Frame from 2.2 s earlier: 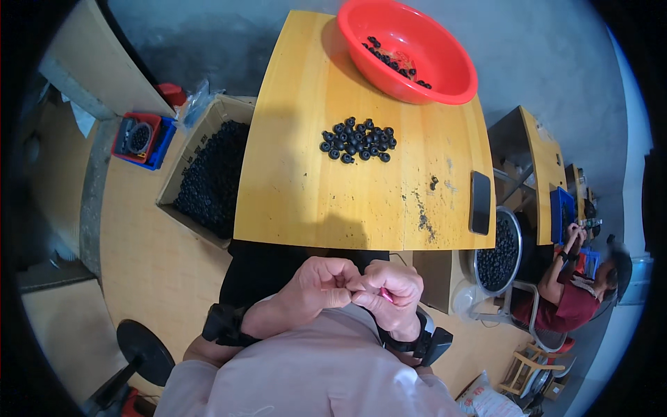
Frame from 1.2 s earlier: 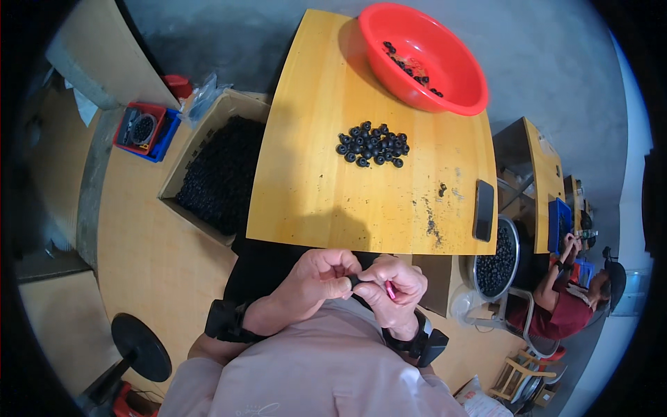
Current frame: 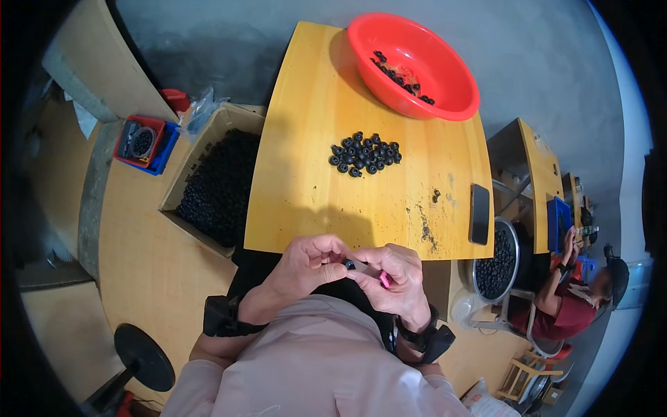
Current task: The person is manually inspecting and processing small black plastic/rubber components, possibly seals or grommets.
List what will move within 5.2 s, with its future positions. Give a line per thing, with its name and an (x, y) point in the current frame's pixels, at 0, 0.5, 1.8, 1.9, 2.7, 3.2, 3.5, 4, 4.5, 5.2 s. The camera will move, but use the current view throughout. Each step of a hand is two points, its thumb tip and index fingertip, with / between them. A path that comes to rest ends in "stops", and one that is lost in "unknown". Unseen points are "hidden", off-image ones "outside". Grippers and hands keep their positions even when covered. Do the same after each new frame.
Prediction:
small knife with pink handle: (376, 274) (387, 284) (374, 295) (374, 295) (372, 288) (409, 168) (405, 167) (364, 270) (377, 290) (384, 288)
black rubber grommet: (349, 266) (364, 282) (367, 283) (367, 283) (351, 287) (237, 188) hidden hidden hidden hidden
black rubber grommet: (397, 157) (397, 157) (397, 157) (397, 157) (397, 157) (397, 157) (398, 163) (347, 251) (358, 280) (361, 285)
left hand: (347, 272)/(350, 260) (354, 281)/(360, 272) (363, 288)/(366, 282) (363, 288)/(365, 283) (350, 289)/(351, 286) (230, 190)/(236, 182) (225, 201)/(225, 189) (345, 259)/(346, 249) (355, 280)/(358, 266) (354, 284)/(357, 274)
right hand: (345, 273)/(355, 257) (353, 291)/(365, 275) (371, 295)/(372, 277) (371, 294)/(371, 276) (343, 294)/(353, 285) (403, 169)/(408, 165) (398, 168)/(403, 163) (359, 262)/(356, 247) (354, 282)/(359, 266) (358, 289)/(368, 275)

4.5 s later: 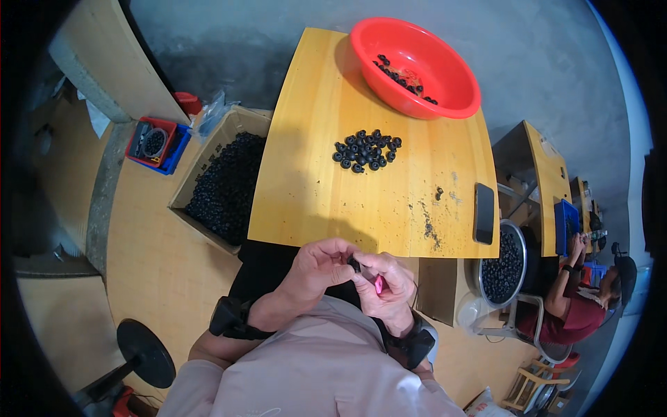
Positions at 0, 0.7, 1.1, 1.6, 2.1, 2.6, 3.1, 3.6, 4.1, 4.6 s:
small knife with pink handle: (375, 280) (383, 278) (383, 283) (380, 278) (370, 290) (399, 246) (373, 285) (417, 164) (413, 166) (384, 274)
black rubber grommet: (354, 265) (358, 269) (359, 277) (360, 272) (361, 276) (364, 314) (349, 282) (242, 191) hidden hidden
black rubber grommet: (396, 142) (396, 142) (396, 142) (396, 142) (396, 142) (396, 142) (396, 142) (396, 142) (399, 159) (358, 267)
left hand: (354, 270)/(357, 255) (352, 273)/(356, 264) (353, 279)/(359, 275) (349, 272)/(355, 273) (357, 281)/(362, 278) (364, 318)/(361, 317) (348, 285)/(350, 282) (238, 193)/(242, 191) (242, 198)/(245, 185) (350, 265)/(357, 261)
right hand: (353, 272)/(358, 255) (357, 280)/(366, 265) (354, 286)/(367, 271) (360, 279)/(365, 266) (368, 292)/(368, 274) (400, 247)/(396, 239) (343, 290)/(350, 279) (407, 164)/(409, 161) (395, 167)/(402, 163) (350, 278)/(361, 267)

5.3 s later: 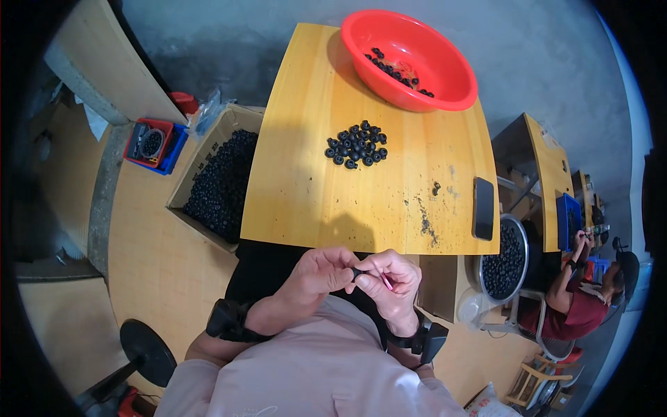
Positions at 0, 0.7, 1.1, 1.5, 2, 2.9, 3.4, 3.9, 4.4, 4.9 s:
small knife with pink handle: (382, 277) (357, 279) (361, 281) (399, 235) (368, 280) (367, 267) (366, 260) (377, 278) (394, 273) (364, 297)
black rubber grommet: (356, 273) (346, 262) (350, 267) (339, 278) (339, 276) hidden hidden hidden hidden hidden
black rubber grommet: (381, 152) (381, 152) (381, 152) (381, 152) (381, 152) (390, 158) (334, 249) (350, 277) (343, 279) (351, 283)
left hand: (351, 272)/(360, 270) (345, 267)/(353, 260) (349, 272)/(356, 267) (346, 286)/(343, 287) (341, 280)/(343, 273) (224, 188)/(224, 180) (329, 253)/(337, 242) (346, 276)/(354, 269) (347, 284)/(351, 283) (353, 291)/(358, 283)
right hand: (357, 277)/(361, 270) (355, 281)/(355, 257) (359, 283)/(358, 262) (398, 235)/(394, 225) (338, 279)/(343, 271) (392, 165)/(394, 159) (330, 261)/(346, 247) (343, 289)/(355, 271) (372, 278)/(375, 261) (361, 302)/(361, 280)

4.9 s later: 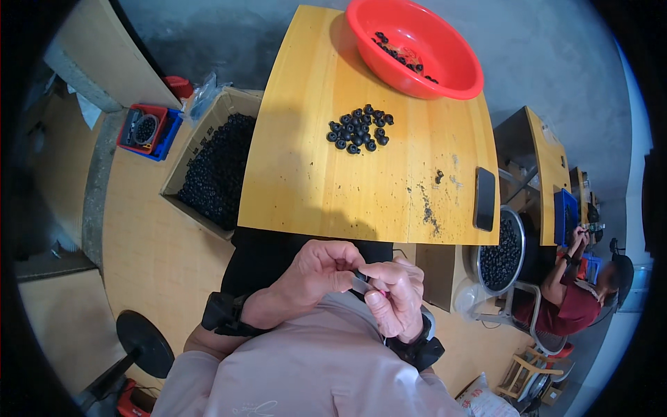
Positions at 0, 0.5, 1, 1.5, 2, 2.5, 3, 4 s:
small knife with pink handle: (370, 289) (398, 224) (365, 271) (395, 145) (378, 223) (383, 257) (384, 271) (372, 281)
black rubber grommet: (360, 275) (353, 293) (330, 263) hidden hidden hidden hidden hidden
black rubber grommet: (382, 140) (382, 140) (382, 140) (382, 137) (345, 216) (353, 250) (358, 268) (365, 268)
left hand: (358, 282)/(362, 273) (355, 302)/(353, 296) (333, 276)/(340, 267) (235, 179)/(229, 168) (310, 214)/(317, 199) (348, 260)/(356, 244) (352, 269)/(358, 261) (358, 271)/(368, 265)
right hand: (367, 294)/(366, 271) (400, 225)/(399, 217) (334, 273)/(342, 264) (387, 144)/(391, 139) (341, 233)/(349, 209) (351, 261)/(356, 245) (348, 279)/(358, 256) (365, 285)/(368, 263)

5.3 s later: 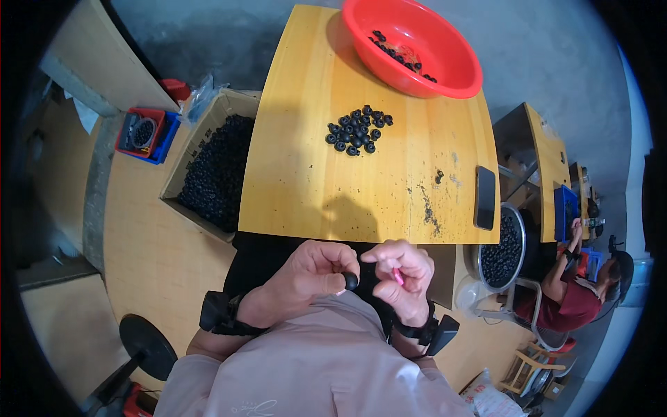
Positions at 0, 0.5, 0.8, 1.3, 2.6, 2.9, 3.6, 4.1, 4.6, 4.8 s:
small knife with pink handle: (395, 273) (399, 183) (388, 201) (364, 238) (372, 278) (374, 282) (391, 221) (380, 270) (389, 174) (388, 140)
black rubber grommet: (349, 280) (243, 199) hidden hidden hidden hidden hidden hidden hidden hidden
black rubber grommet: (369, 148) (369, 148) (371, 150) (335, 232) (360, 266) (363, 270) (358, 302) (346, 272) (225, 179) hidden
left hand: (352, 286)/(353, 282) (244, 200)/(248, 197) (232, 184)/(220, 173) (320, 232)/(322, 226) (354, 266)/(361, 261) (357, 271)/(365, 262) (358, 305)/(357, 300) (345, 275)/(348, 270) (217, 181)/(227, 176) (229, 179)/(225, 170)
right hand: (367, 290)/(370, 258) (383, 175)/(382, 177) (370, 153)/(378, 149) (334, 242)/(340, 225) (374, 285)/(368, 255) (368, 285)/(365, 263) (398, 223)/(400, 209) (358, 285)/(356, 263) (376, 168)/(382, 167) (379, 142)/(384, 137)

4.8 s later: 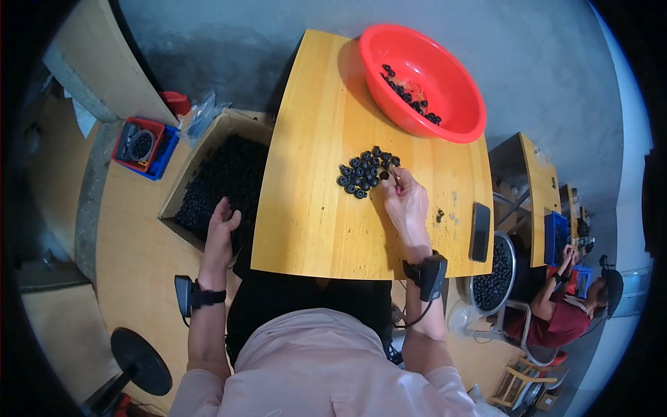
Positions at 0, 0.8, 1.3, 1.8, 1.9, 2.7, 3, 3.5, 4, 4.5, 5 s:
small knife with pink handle: (395, 180) (392, 298) (398, 310) (402, 307) (381, 317) (384, 320) (403, 264) (381, 305) (382, 207) (377, 276) (390, 303)
black rubber grommet: (384, 175) (365, 295) (376, 314) (369, 310) (373, 309) (379, 313) (373, 334) (354, 307) hidden hidden hidden
black rubber grommet: hidden (374, 208) (374, 208) (374, 208) (374, 208) (374, 208) (374, 208) (374, 208) (372, 206) (350, 273) (365, 294)
left hand: (237, 210)/(231, 198) (362, 295)/(361, 289) (370, 316)/(372, 305) (366, 312)/(367, 306) (366, 311)/(369, 304) (376, 317)/(379, 309) (367, 337)/(372, 331) (350, 309)/(353, 301) (240, 216)/(241, 206) (340, 278)/(347, 265) (360, 296)/(362, 286)
right hand: (386, 182)/(391, 177) (362, 305)/(369, 291) (372, 317)/(381, 309) (398, 314)/(390, 297) (381, 322)/(379, 302) (379, 324)/(381, 306) (407, 265)/(404, 257) (359, 320)/(360, 298) (370, 209)/(379, 204) (339, 285)/(355, 268) (363, 299)/(371, 293)

